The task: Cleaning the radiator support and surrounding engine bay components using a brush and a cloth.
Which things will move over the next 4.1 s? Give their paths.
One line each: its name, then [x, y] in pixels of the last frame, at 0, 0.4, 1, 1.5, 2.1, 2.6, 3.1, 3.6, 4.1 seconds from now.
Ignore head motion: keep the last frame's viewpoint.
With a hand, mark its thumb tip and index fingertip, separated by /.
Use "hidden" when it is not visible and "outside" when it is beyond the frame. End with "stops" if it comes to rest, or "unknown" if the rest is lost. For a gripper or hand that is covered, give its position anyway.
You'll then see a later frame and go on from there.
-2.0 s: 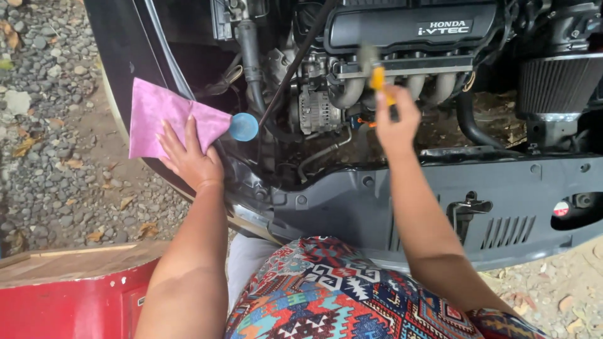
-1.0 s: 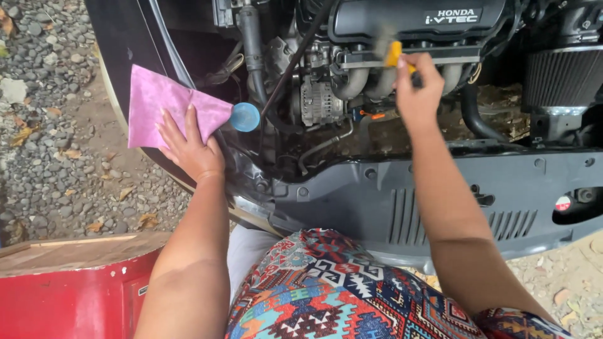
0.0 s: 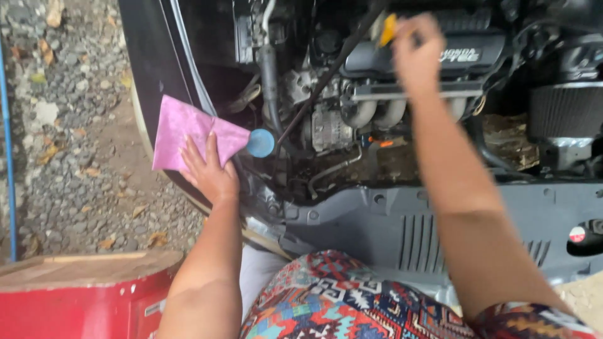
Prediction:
yellow-handled paintbrush: [389, 30] [455, 8] [467, 0] outside [520, 13] [370, 100] [345, 118] [371, 115] [404, 89]
right hand: [403, 22]/[402, 29] outside outside outside/[412, 4] [534, 1]/[525, 25] [382, 104]/[379, 101] [356, 123]/[355, 119] [385, 119]/[383, 117] [413, 102]/[406, 90]

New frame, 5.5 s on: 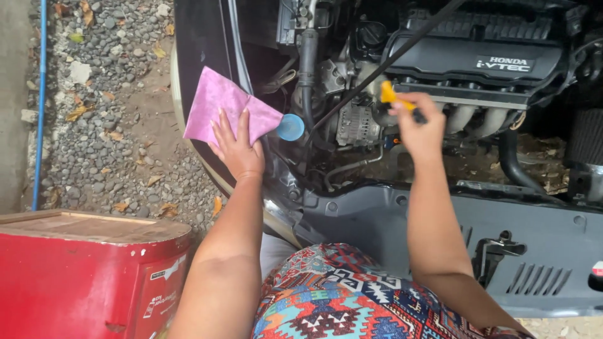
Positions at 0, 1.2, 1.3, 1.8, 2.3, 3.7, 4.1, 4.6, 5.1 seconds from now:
yellow-handled paintbrush: [388, 93] [401, 123] [390, 135] [372, 121] [361, 104] [352, 116] [341, 109] [352, 104] [354, 104]
right hand: [399, 102]/[400, 97] [400, 136]/[401, 131] [393, 143]/[393, 142] [371, 129]/[375, 125] [361, 117]/[364, 109] [354, 129]/[354, 124] [336, 121]/[336, 118] [348, 120]/[349, 108] [346, 121]/[351, 118]

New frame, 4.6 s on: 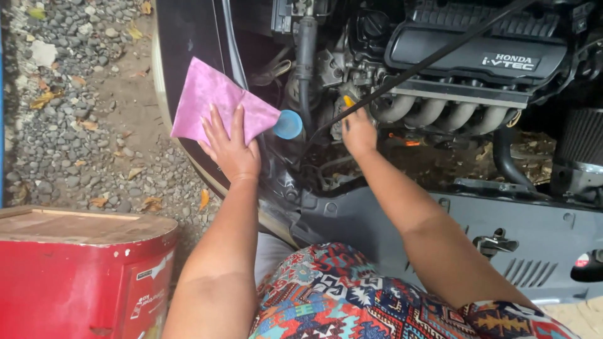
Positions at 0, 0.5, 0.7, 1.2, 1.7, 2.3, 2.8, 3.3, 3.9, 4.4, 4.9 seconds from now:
yellow-handled paintbrush: [349, 101] [350, 101] [348, 118] [357, 96] [359, 99] [352, 102] [363, 90] [358, 90] [343, 59] [333, 29] [330, 48]
right hand: [344, 118]/[345, 105] [342, 118]/[346, 115] [341, 129]/[342, 125] [349, 114]/[348, 110] [346, 116]/[349, 117] [346, 120]/[347, 114] [346, 110]/[355, 102] [344, 103]/[352, 101] [341, 66]/[348, 65] [318, 54]/[325, 44] [329, 52]/[331, 48]

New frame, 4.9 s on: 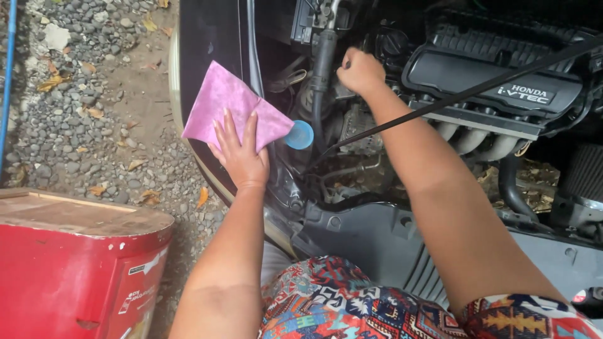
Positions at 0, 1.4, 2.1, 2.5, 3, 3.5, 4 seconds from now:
yellow-handled paintbrush: [347, 62] [366, 78] [393, 30] [410, 0] [405, 18] [411, 19] [390, 19]
right hand: [345, 67]/[347, 63] [355, 84]/[367, 72] unknown

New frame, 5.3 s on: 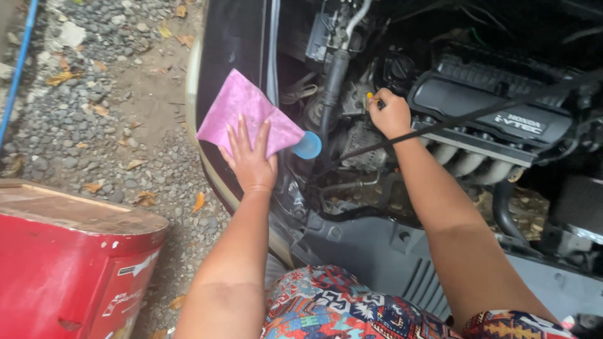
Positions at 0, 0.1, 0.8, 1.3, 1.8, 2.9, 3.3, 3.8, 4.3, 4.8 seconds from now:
yellow-handled paintbrush: [370, 97] [376, 113] [370, 111] [353, 118] [354, 88] [364, 101] [356, 110] [356, 99] [350, 117] [350, 112]
right hand: [371, 101]/[374, 100] [379, 98]/[381, 99] [370, 116]/[374, 119] [357, 123]/[356, 116] [351, 101]/[350, 93] [364, 114]/[361, 112] [356, 119]/[355, 117] [357, 105]/[357, 103] [351, 123]/[352, 122] [359, 113]/[353, 108]

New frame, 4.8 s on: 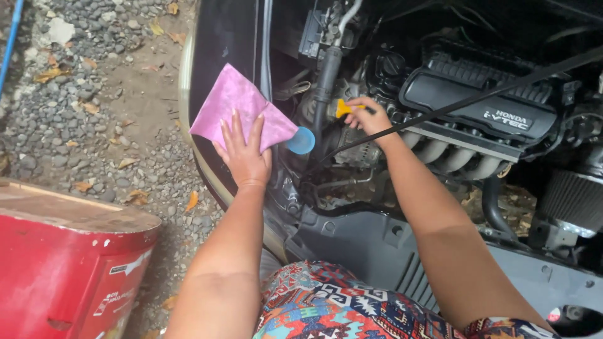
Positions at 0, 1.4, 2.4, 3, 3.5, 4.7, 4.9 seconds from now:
yellow-handled paintbrush: [343, 108] [354, 131] [336, 134] [333, 139] [353, 129] [362, 111] [343, 160]
right hand: [352, 109]/[346, 104] [356, 144]/[356, 138] [342, 141]/[340, 137] [333, 153]/[332, 147] [354, 143]/[355, 137] [387, 126]/[378, 117] [361, 162]/[354, 157]

